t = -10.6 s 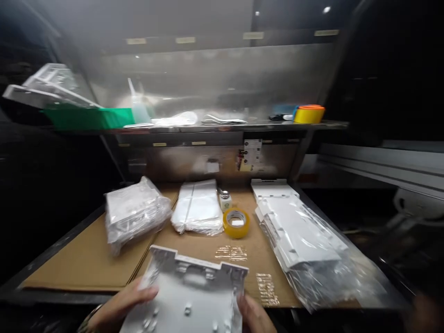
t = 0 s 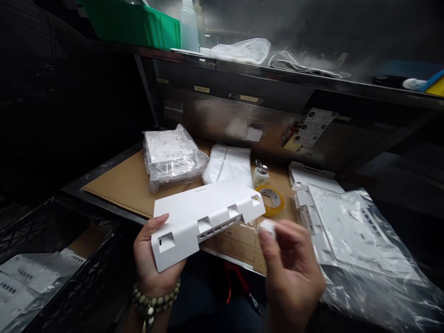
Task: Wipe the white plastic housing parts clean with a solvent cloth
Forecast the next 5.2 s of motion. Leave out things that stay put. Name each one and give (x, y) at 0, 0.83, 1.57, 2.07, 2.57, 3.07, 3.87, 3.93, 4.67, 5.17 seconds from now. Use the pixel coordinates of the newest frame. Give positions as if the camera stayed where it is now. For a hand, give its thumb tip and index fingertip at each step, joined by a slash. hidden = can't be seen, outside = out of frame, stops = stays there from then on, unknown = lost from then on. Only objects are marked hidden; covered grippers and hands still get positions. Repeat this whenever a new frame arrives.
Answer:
white plastic housing cover: (205, 218) (210, 226) (218, 219) (221, 219) (227, 214) (214, 208) (196, 212) (195, 212) (203, 222) (208, 230)
small white wiping cloth: (267, 228) (280, 222) (299, 228) (297, 228) (273, 232) (201, 247) (262, 223) (256, 225) (267, 200) (272, 201)
right hand: (261, 233)/(269, 227) (283, 220)/(272, 215) (299, 225)/(301, 219) (294, 230)/(293, 221) (272, 235)/(268, 225) (212, 252)/(204, 243) (270, 229)/(266, 221) (266, 230)/(262, 222) (274, 205)/(271, 197) (274, 205)/(274, 198)

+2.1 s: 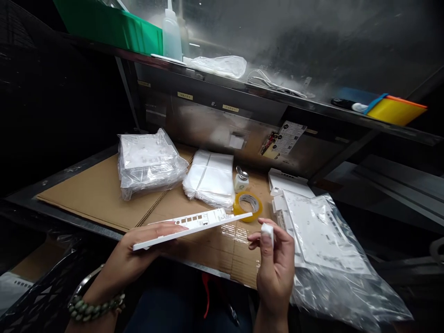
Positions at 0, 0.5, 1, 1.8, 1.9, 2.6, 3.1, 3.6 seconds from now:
white plastic housing cover: (194, 228) (200, 222) (187, 217) (171, 221) (170, 221) (177, 231) (182, 240) (196, 232)
small white wiping cloth: (267, 233) (243, 238) (168, 259) (237, 230) (231, 232) (243, 207) (246, 207) (220, 203)
left hand: (175, 238)/(182, 231) (136, 208)/(166, 192) (177, 203)/(165, 183) (130, 204)/(150, 189) (129, 207)/(147, 188) unknown
right hand: (264, 235)/(264, 226) (242, 242)/(239, 232) (180, 264)/(172, 255) (244, 235)/(241, 228) (241, 236)/(237, 229) (247, 211)/(245, 204) (247, 212)/(247, 204) (224, 213)/(222, 202)

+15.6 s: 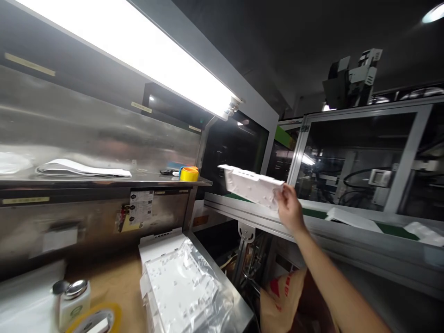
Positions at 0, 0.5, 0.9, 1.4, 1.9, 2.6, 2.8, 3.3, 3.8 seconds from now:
small white wiping cloth: (99, 327) (99, 327) (99, 327) (99, 327) (99, 327) (99, 327) (99, 327) (99, 327) (91, 332)
right hand: (275, 192)/(275, 187) outside outside outside outside outside outside outside outside/(90, 331)

